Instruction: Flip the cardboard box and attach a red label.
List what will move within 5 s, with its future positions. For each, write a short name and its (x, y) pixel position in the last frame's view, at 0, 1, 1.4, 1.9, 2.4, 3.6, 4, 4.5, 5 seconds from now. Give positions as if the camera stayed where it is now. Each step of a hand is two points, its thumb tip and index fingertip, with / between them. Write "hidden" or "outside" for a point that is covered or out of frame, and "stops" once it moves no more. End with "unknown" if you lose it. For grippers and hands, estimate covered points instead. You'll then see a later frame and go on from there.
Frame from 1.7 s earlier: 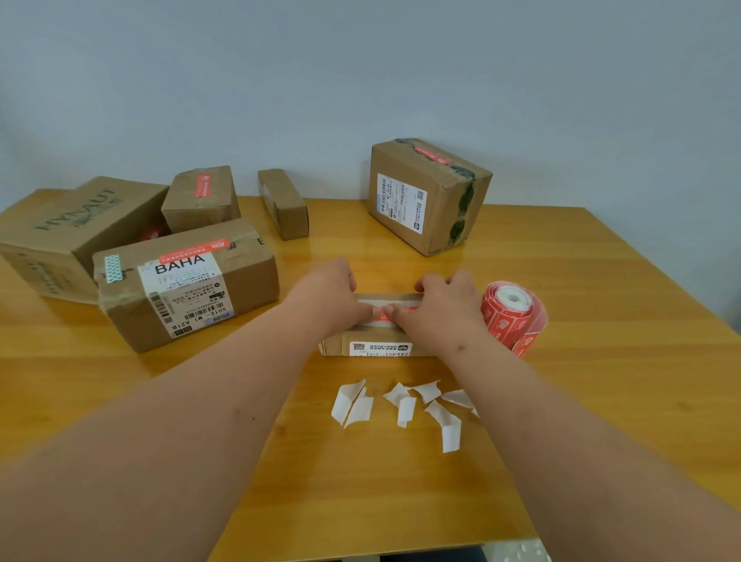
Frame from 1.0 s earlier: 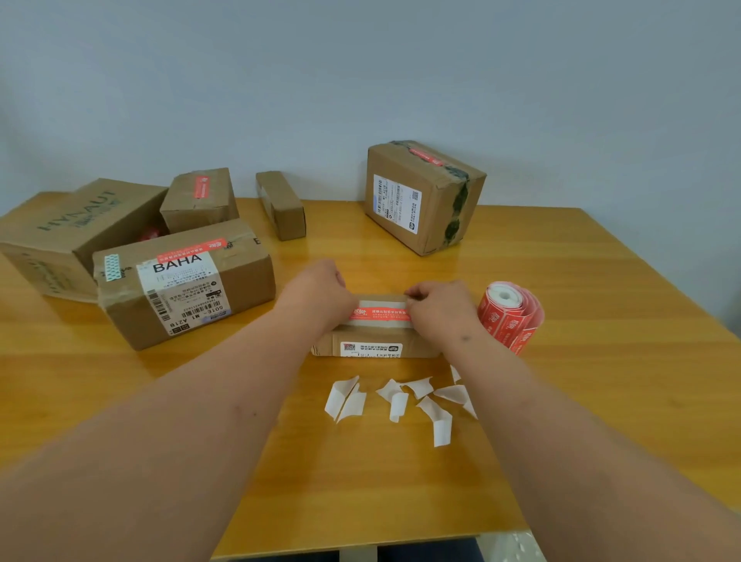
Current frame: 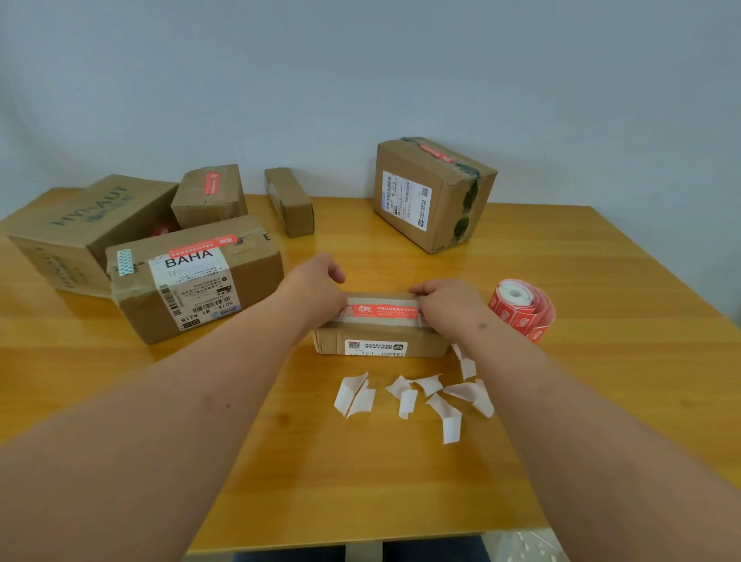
long cardboard box with shipping label: (381, 328) (375, 312) (381, 321) (378, 321) (391, 327) stops
roll of red labels: (521, 309) (521, 309) (521, 309) (521, 309) (521, 309) (547, 328) (544, 329) (541, 326) (539, 321)
left hand: (343, 290)/(343, 277) (348, 265)/(320, 291) (386, 323)/(363, 293) (383, 340)/(360, 281) (407, 270)/(402, 247) (527, 313)/(519, 312) (521, 308)/(512, 315) (513, 309)/(514, 315) (514, 306)/(508, 311)
right hand: (420, 300)/(407, 284) (384, 283)/(406, 293) (376, 319)/(386, 283) (406, 343)/(391, 284) (510, 255)/(484, 246) (528, 318)/(535, 315) (523, 316)/(540, 322) (520, 320)/(540, 325) (522, 313)/(537, 321)

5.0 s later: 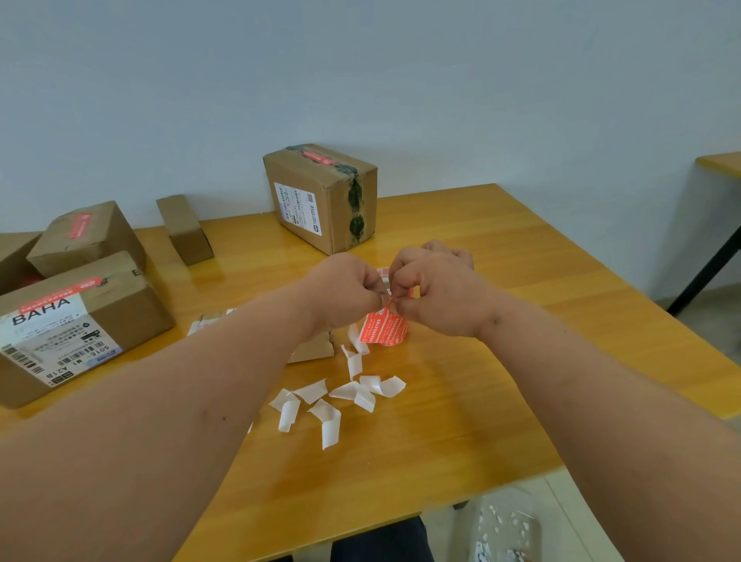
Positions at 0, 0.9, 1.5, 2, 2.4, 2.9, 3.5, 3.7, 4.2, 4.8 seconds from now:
left hand: (382, 299)/(381, 304) (386, 299)/(386, 306) (384, 302)/(377, 309) (388, 303)/(379, 309) (383, 313)/(376, 320) (372, 314)/(373, 319) (390, 313)/(382, 316) (386, 309)/(381, 315) (384, 318)/(378, 322) (380, 310)/(377, 316)
right hand: (391, 304)/(399, 311) (381, 309)/(389, 304) (382, 315)/(393, 309) (380, 320)/(399, 314) (381, 324)/(393, 317) (379, 321)/(391, 313) (378, 324)/(383, 305) (380, 324)/(383, 292) (375, 325)/(382, 305) (382, 321)/(383, 305)

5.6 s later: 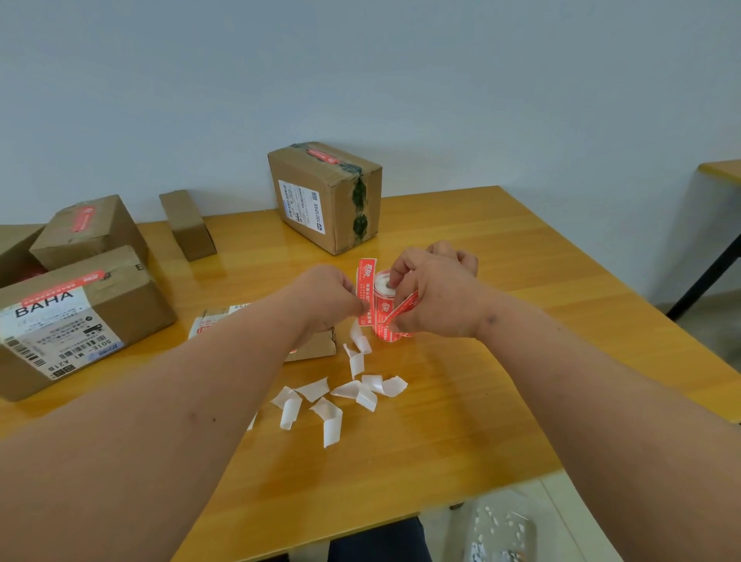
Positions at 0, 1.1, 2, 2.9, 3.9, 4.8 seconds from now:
roll of red labels: (391, 309) (377, 329) stops
red label: (366, 292) (271, 293) (267, 299) (275, 306) (230, 272) (269, 242)
white label backing strip: hidden hidden hidden hidden (348, 364) (339, 381)
left hand: (371, 305)/(366, 312) (297, 266)/(283, 267) (270, 271)/(273, 274) (275, 272)/(276, 286) (190, 257)/(205, 263) (202, 281)/(216, 271)
right hand: (386, 326)/(396, 311) (277, 261)/(284, 279) (264, 269)/(261, 283) (267, 277)/(268, 289) (276, 309)/(296, 298) (295, 260)/(289, 259)

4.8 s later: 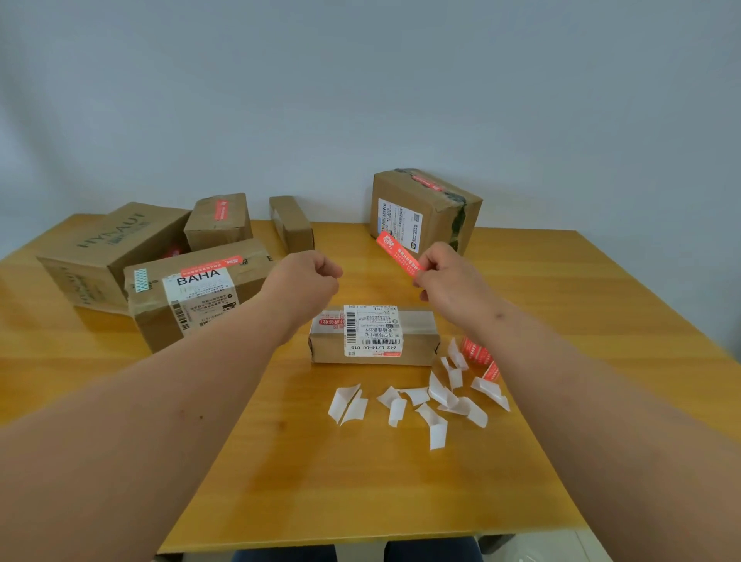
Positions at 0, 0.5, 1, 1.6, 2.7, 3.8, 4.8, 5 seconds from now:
red label: (398, 254) (379, 288) (375, 303) (380, 313) (378, 323) stops
left hand: (332, 279)/(343, 272) (357, 282)/(375, 267) (361, 304)/(362, 302) (354, 304)/(353, 310) (367, 319)/(349, 314) (349, 317)/(344, 304) (339, 315)/(337, 301) (343, 311)/(337, 301)
right hand: (417, 273)/(415, 271) (398, 297)/(386, 295) (391, 301)/(396, 291) (402, 306)/(397, 306) (396, 316)/(402, 310) (403, 307)/(397, 303) (404, 312)/(390, 307) (398, 313)/(388, 312)

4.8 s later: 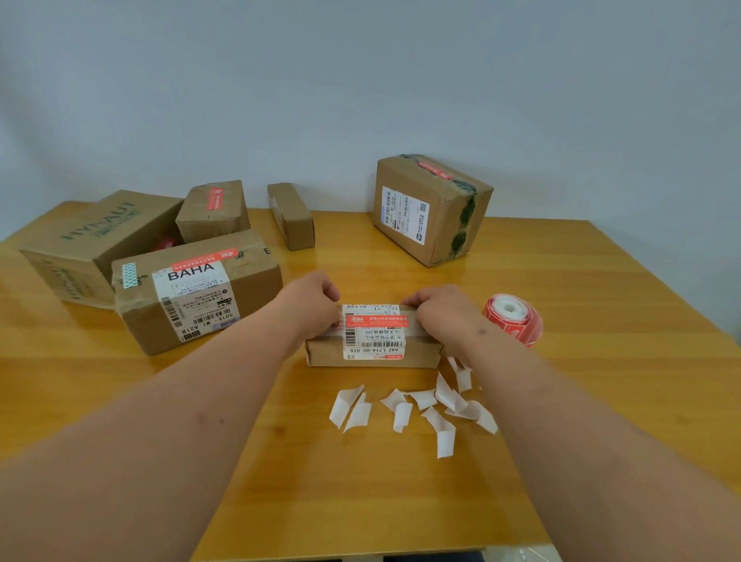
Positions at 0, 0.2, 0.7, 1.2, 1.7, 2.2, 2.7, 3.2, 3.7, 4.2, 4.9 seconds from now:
long cardboard box with shipping label: (374, 336) (375, 337) (305, 340) (200, 324) (208, 328) stops
small narrow cardboard box: (291, 216) (291, 216) (291, 216) (291, 216) (282, 199) (321, 201) (383, 332) (425, 355) stops
roll of red labels: (512, 321) (512, 321) (512, 321) (512, 321) (512, 321) (512, 321) (512, 321) (512, 321) (523, 330) (517, 335) (516, 336)
red label: (376, 321) (377, 322) (330, 318) (268, 314) (204, 311) stops
left hand: (341, 311)/(339, 297) (345, 307)/(339, 297) (329, 318)/(318, 291) (263, 296)/(268, 262) (265, 214)/(266, 205) (290, 229)/(285, 176) (372, 360)/(361, 293) (450, 314)/(443, 279) (525, 339)/(515, 332) (510, 331)/(501, 344) (506, 328)/(510, 342)
right hand: (410, 309)/(395, 302) (403, 309)/(393, 308) (333, 351)/(331, 284) (294, 266)/(280, 254) (278, 222)/(295, 205) (359, 195)/(355, 205) (395, 308)/(390, 302) (510, 283)/(484, 281) (523, 348)/(525, 342) (510, 333)/(507, 330) (505, 334)/(504, 333)

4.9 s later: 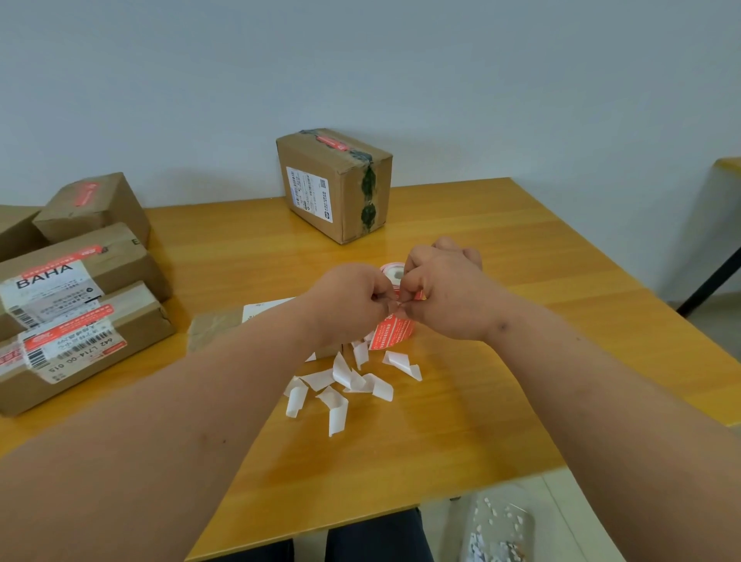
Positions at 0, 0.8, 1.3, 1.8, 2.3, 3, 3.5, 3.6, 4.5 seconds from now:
left hand: (392, 297)/(395, 310) (400, 298)/(379, 308) (397, 295)/(390, 308) (399, 283)/(391, 300) (394, 293)/(390, 301) (390, 292)/(388, 302) (388, 284)/(384, 296) (388, 282)/(385, 297) (401, 297)/(379, 306)
right hand: (393, 303)/(393, 302) (392, 304)/(399, 298) (388, 304)/(401, 302) (387, 298)/(396, 292) (385, 302)/(395, 295) (382, 306)/(402, 299) (380, 302)/(394, 289) (379, 302)/(392, 286) (377, 302)/(390, 294)

